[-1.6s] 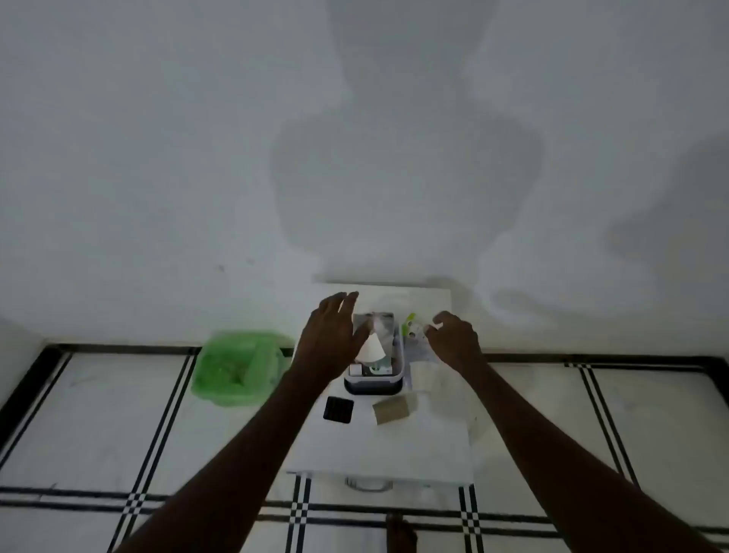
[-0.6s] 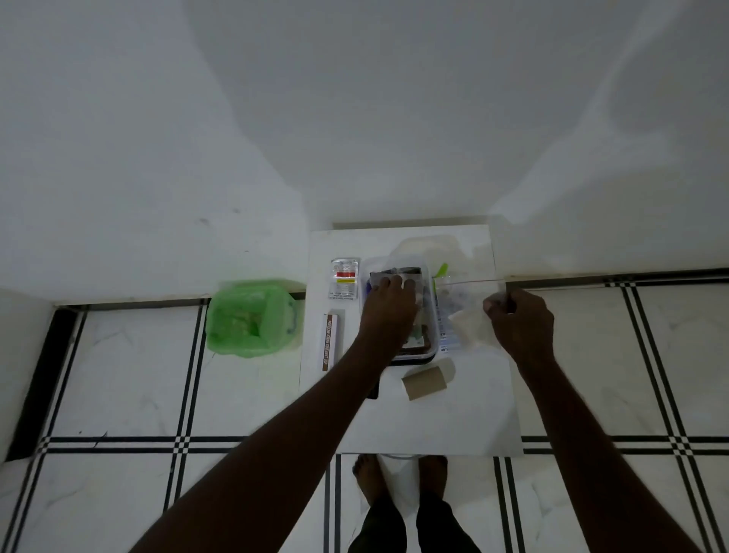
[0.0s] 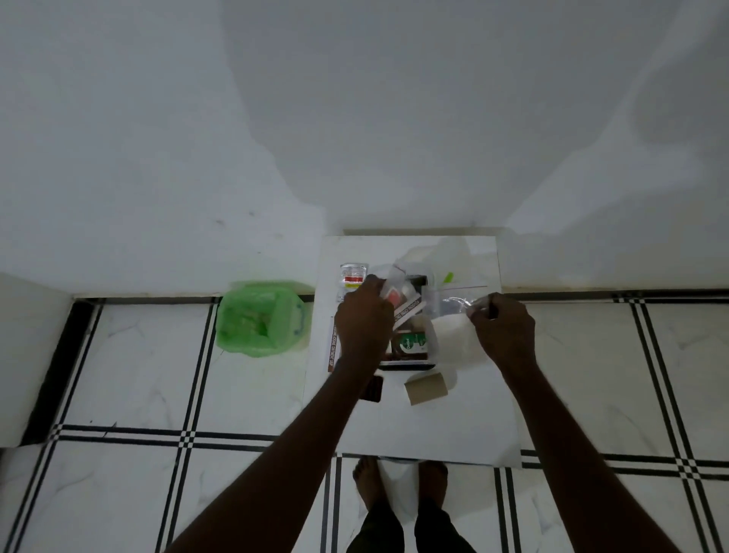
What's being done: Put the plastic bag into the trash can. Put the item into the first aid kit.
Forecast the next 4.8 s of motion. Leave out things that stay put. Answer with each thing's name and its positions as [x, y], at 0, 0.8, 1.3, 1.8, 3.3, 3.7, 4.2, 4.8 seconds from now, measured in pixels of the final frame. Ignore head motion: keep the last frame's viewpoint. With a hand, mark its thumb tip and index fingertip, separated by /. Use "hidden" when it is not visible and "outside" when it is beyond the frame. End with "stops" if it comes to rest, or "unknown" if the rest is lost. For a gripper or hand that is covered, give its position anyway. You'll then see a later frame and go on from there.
clear plastic bag with white label: [458, 324] [232, 323] [251, 322] hidden hidden hidden hidden hidden
clear plastic bag with red label: [396, 294] [204, 323] [235, 326] hidden hidden hidden hidden hidden
small dark medicine strip: [372, 389] hidden hidden hidden [377, 386] [362, 365] [341, 334] [399, 278]
tan bandage roll: [426, 389] hidden hidden hidden [432, 386] [399, 336] [389, 326] [392, 325]
left hand: [386, 295]/[383, 284] [192, 339]/[196, 339] [229, 337]/[235, 333] [202, 308]/[209, 304] [376, 404]/[370, 380] [353, 370]/[355, 372] [332, 327]/[337, 324] [385, 286]/[388, 284]
right hand: [472, 307]/[474, 310] [247, 310]/[246, 315] [258, 316]/[266, 321] [215, 291]/[214, 298] [413, 401]/[453, 375] [387, 345]/[426, 319] [387, 333]/[416, 323] [403, 349]/[412, 328]

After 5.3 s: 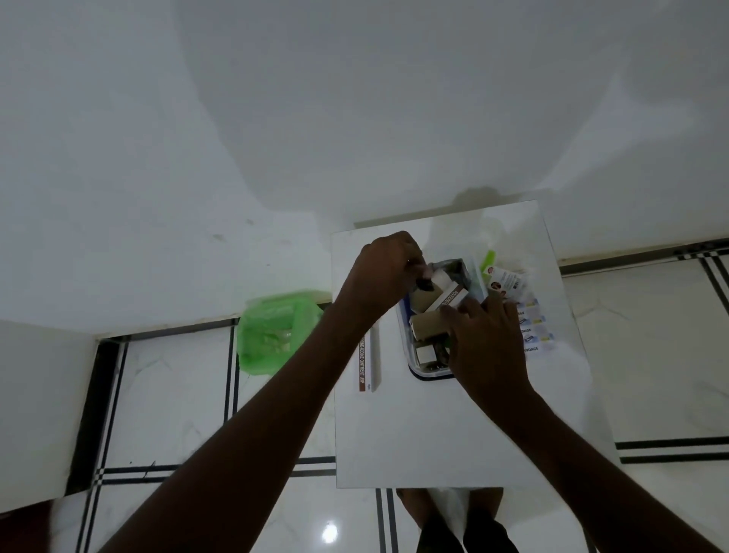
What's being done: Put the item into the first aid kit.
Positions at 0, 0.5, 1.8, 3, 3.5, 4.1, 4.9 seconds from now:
long white and red ointment box: [364, 363] [364, 363] [361, 335] [443, 267] [459, 280] [452, 291] [438, 275]
green and white packet: [502, 277] [502, 277] [493, 237] [421, 287] [429, 289] [425, 285] [405, 285]
left hand: [421, 264]/[420, 265] [423, 291]/[424, 270] [362, 323]/[364, 314] [451, 296]/[417, 246] [413, 297]/[412, 274] [404, 292]/[405, 267] [370, 285]/[372, 264]
right hand: [451, 349]/[455, 320] [451, 343]/[450, 307] [501, 264]/[505, 216] [438, 254]/[443, 254] [456, 286]/[476, 268] [445, 280]/[476, 287] [437, 274]/[457, 242]

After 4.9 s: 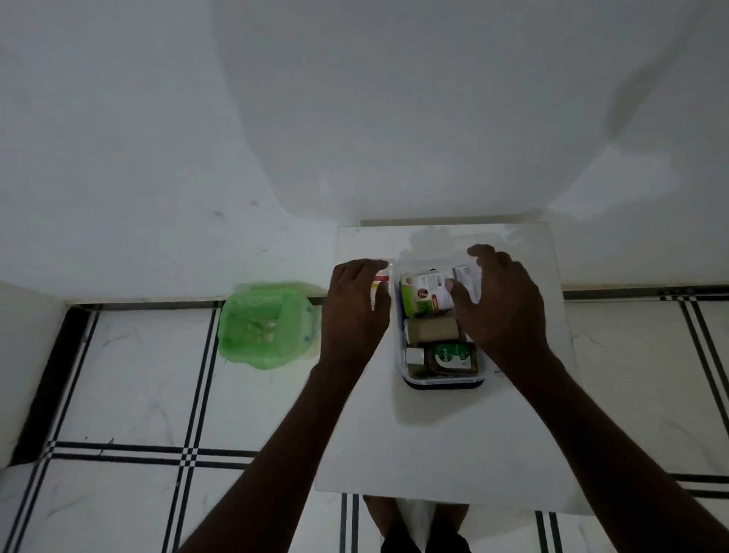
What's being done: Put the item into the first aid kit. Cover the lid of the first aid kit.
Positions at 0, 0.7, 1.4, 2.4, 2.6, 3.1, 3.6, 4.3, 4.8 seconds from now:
long white and red ointment box: [468, 285] [475, 296] [482, 307] [482, 307] [482, 307] [482, 307] [482, 307] hidden hidden
silver pill strip with red and yellow stripes: [380, 284] [352, 274] [454, 336] hidden hidden hidden hidden hidden hidden
sheet of adhesive bandages: [529, 363] [529, 363] [507, 312] [446, 318] [433, 319] [423, 319] [423, 319] hidden hidden
dark first aid kit lid: [443, 385] [443, 385] [443, 385] [443, 385] [443, 385] [456, 382] [511, 305] [446, 312] [442, 310]
clear plastic first aid box: [439, 323] [439, 323] [439, 323] [439, 323] [439, 323] [434, 319] [422, 313] [443, 320] [442, 315]
left hand: [379, 285]/[383, 265] [368, 287]/[356, 279] [445, 333]/[426, 292] [421, 306]/[409, 286] [416, 317]/[395, 277] [391, 315]/[389, 311] [389, 312]/[388, 310] [405, 297]/[388, 287] [398, 296]/[391, 296]
right hand: [450, 284]/[473, 254] [391, 280]/[407, 257] [488, 347]/[538, 315] [453, 317]/[467, 301] [441, 319]/[459, 298] [486, 343]/[489, 345] [511, 299]/[517, 276] [492, 296]/[509, 282] [477, 298]/[483, 298]

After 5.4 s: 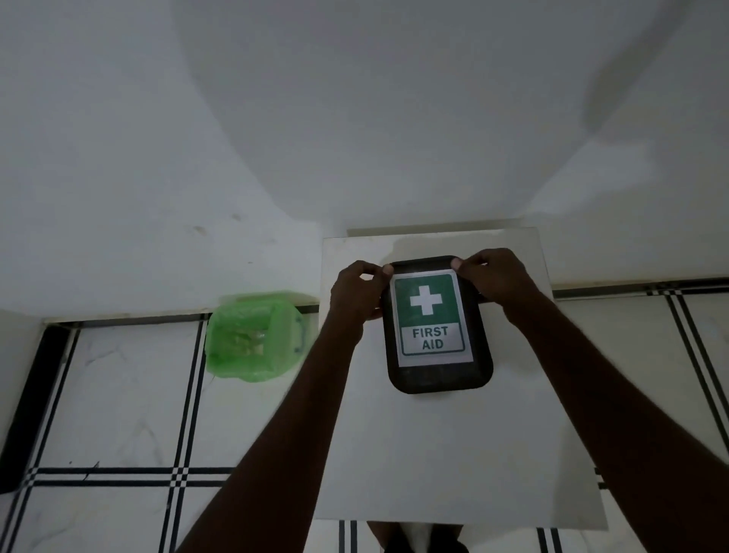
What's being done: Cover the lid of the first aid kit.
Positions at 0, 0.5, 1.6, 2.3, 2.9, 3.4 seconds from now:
dark first aid kit lid: [435, 324] [434, 322] [435, 330] [437, 332] [438, 328] [444, 300]
clear plastic first aid box: [435, 326] [433, 328] [432, 330] [435, 331] [437, 329] [441, 304]
left hand: [389, 265]/[383, 275] [389, 269]/[387, 279] [407, 372]/[395, 373] [407, 371]/[397, 373] [400, 319]/[398, 325] [404, 285]/[409, 294]
right hand: [453, 259]/[460, 273] [451, 262]/[456, 273] [473, 294]/[473, 335] [472, 350]/[472, 383] [458, 305]/[462, 310] [463, 279]/[462, 291]

